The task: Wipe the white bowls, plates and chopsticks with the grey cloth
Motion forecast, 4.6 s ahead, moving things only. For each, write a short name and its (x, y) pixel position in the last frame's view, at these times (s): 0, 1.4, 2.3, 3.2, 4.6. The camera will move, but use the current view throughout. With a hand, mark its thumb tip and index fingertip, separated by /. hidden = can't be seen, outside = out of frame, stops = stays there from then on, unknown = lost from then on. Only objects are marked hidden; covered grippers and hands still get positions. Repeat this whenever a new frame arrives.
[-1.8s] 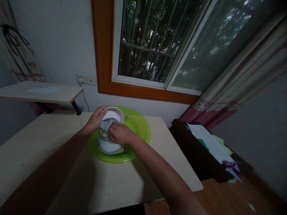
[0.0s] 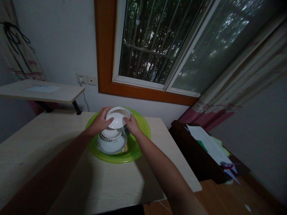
grey cloth: (127, 127) (129, 111) stops

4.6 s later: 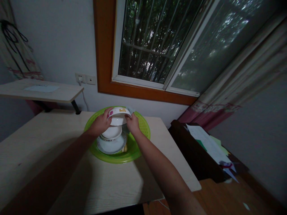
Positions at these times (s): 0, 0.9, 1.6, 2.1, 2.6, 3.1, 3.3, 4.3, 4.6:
left hand: (111, 118)/(112, 109) (110, 118)/(110, 107) (106, 121)/(111, 109) (110, 117)/(111, 108) (108, 119)/(110, 114) (109, 118)/(110, 113) (110, 117)/(110, 114) (111, 118)/(112, 111) (110, 118)/(112, 111)

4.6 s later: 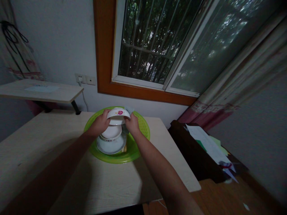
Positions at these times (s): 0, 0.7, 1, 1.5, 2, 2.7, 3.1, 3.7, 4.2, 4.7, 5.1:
left hand: (109, 118)/(111, 111) (109, 119)/(112, 111) (110, 118)/(110, 114) (106, 121)/(110, 111) (107, 121)/(118, 111) (109, 121)/(118, 114) (109, 121)/(118, 114) (109, 121)/(117, 114) (110, 121)/(114, 109) (107, 120)/(111, 110) (107, 119)/(111, 109)

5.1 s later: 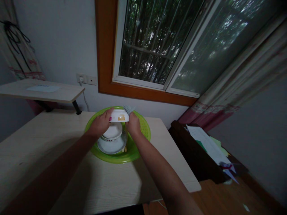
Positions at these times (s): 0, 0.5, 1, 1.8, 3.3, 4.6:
left hand: (108, 118)/(112, 109) (113, 121)/(121, 117) (113, 121)/(120, 119) (113, 121)/(120, 117) (112, 120)/(116, 110) (110, 119)/(112, 111)

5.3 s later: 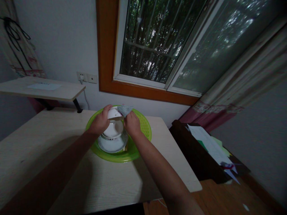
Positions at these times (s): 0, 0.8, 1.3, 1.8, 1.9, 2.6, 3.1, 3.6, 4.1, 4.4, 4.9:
white floral bowl: (116, 114) (119, 114) (119, 114) (119, 115) (120, 115) (119, 115) (121, 115) (119, 116) (122, 116) (120, 117) (119, 119)
grey cloth: (125, 111) (130, 110) (130, 110) (130, 109) (131, 111) (130, 109) (128, 126) (129, 109) (127, 127) (130, 110) (129, 110)
left hand: (107, 119)/(112, 105) (108, 119)/(114, 108) (109, 118)/(113, 110) (108, 118)/(110, 112) (110, 116)/(110, 110) (109, 118)/(112, 112) (112, 116)/(114, 108) (110, 119)/(115, 110) (115, 117)/(115, 108) (115, 116)/(116, 109) (115, 117)/(117, 110)
right hand: (126, 118)/(122, 111) (126, 117)/(124, 114) (126, 117)/(125, 114) (128, 118)/(126, 115) (127, 116)/(126, 116) (129, 119)/(127, 115) (127, 116)/(127, 114) (128, 118)/(126, 115) (127, 117)/(127, 113) (126, 118)/(126, 115) (126, 117)/(126, 116)

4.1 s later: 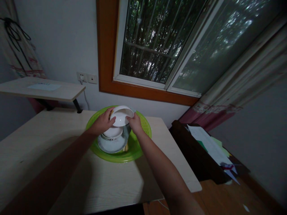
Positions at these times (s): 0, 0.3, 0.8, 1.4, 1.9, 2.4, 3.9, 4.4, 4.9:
white floral bowl: (122, 116) (120, 117) (119, 119) (116, 117) (114, 117) (116, 119) (114, 116) stops
grey cloth: (127, 127) (130, 111) (129, 110) (131, 109) (126, 113) (112, 124) (116, 114) (109, 117) (118, 113)
left hand: (115, 117)/(115, 108) (115, 117)/(116, 109) (115, 117)/(117, 110) (109, 110)/(112, 111) (109, 109)/(111, 112) (111, 111)/(112, 113) (107, 109)/(109, 111) stops
right hand: (127, 117)/(127, 113) (126, 118)/(126, 116) (126, 117)/(126, 116) (126, 112)/(129, 112) (125, 117)/(124, 112) (115, 125)/(114, 120) (108, 129)/(116, 118) (105, 139)/(104, 122) (108, 131)/(114, 116)

